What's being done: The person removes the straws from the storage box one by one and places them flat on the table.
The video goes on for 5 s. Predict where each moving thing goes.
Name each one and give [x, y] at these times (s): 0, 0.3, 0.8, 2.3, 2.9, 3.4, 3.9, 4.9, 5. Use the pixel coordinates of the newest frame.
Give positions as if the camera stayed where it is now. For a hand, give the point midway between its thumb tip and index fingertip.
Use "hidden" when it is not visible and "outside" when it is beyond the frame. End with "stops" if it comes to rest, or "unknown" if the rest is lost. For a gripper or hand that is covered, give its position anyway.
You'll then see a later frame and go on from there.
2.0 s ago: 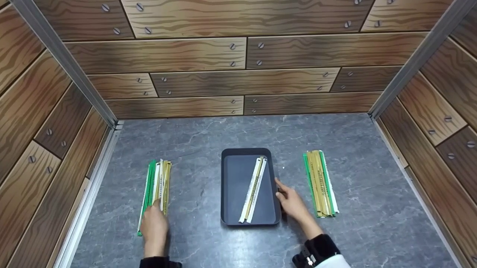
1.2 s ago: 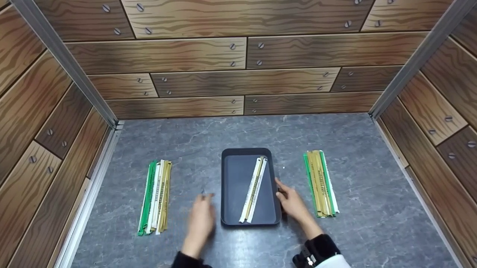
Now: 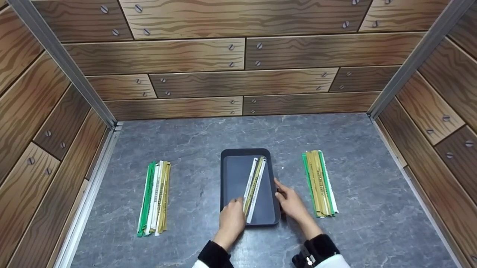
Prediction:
white paper-wrapped straw: [248, 189] [250, 190] [250, 189] [164, 188] [157, 195] stops
left hand: [248, 207] [248, 209] [248, 209] [171, 207] [165, 212] [171, 206] [235, 196] [250, 207] [249, 207]

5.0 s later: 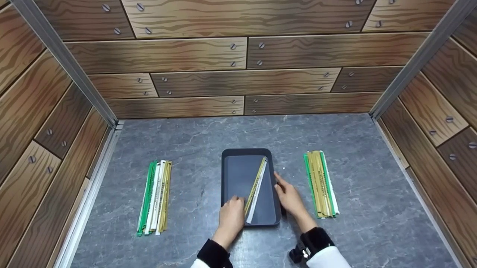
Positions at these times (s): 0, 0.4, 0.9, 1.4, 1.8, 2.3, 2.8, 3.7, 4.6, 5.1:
tan paper-wrapped straw: [254, 189] [252, 189] [247, 187] [234, 181] [193, 184] [158, 194] stops
white paper-wrapped straw: [257, 191] [257, 191] [257, 191] [257, 191] [257, 191] [257, 191] [257, 191] [257, 192] [255, 190] [241, 173]
left hand: [250, 207] [252, 207] [247, 207] [234, 199] [198, 203] [168, 209] [175, 207] [258, 209] [250, 213] [243, 197]

